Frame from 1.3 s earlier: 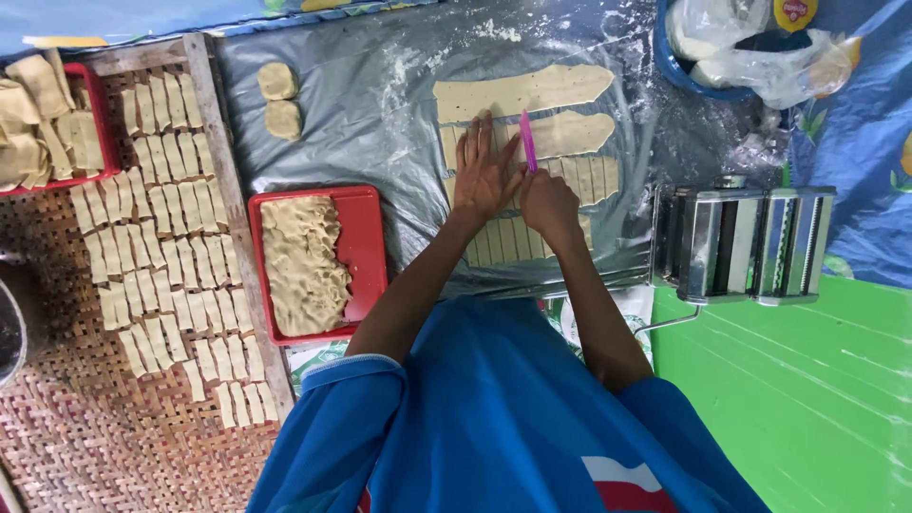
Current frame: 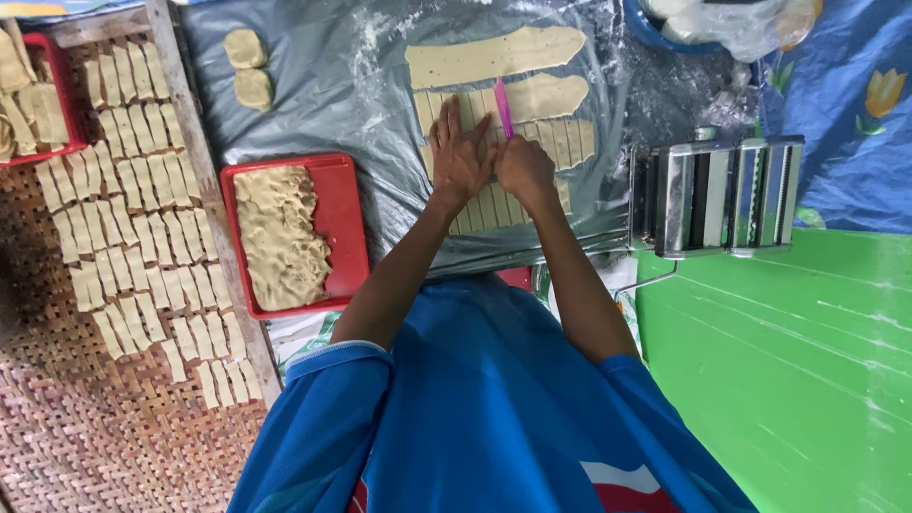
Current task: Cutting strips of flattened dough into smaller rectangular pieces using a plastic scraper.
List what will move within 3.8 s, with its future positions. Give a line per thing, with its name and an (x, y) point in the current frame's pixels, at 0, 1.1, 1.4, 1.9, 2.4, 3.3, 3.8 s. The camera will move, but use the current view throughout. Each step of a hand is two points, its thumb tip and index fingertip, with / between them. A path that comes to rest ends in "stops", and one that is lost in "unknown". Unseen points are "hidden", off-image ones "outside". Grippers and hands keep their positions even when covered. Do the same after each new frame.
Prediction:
pink plastic scraper: (504, 110) (500, 109) (506, 121) (522, 158) (510, 120) (523, 108) (529, 140)
left hand: (497, 142)/(488, 113) (491, 143)/(477, 114) (491, 137)/(479, 110) (491, 143)/(483, 116) (494, 143)/(492, 115) (513, 148)/(513, 112) (515, 148)/(514, 111)
right hand: (498, 145)/(508, 154) (496, 148)/(503, 157) (500, 169)/(513, 168) (521, 196)/(528, 205) (518, 154)/(519, 166) (527, 143)/(531, 155) (532, 172)/(537, 184)

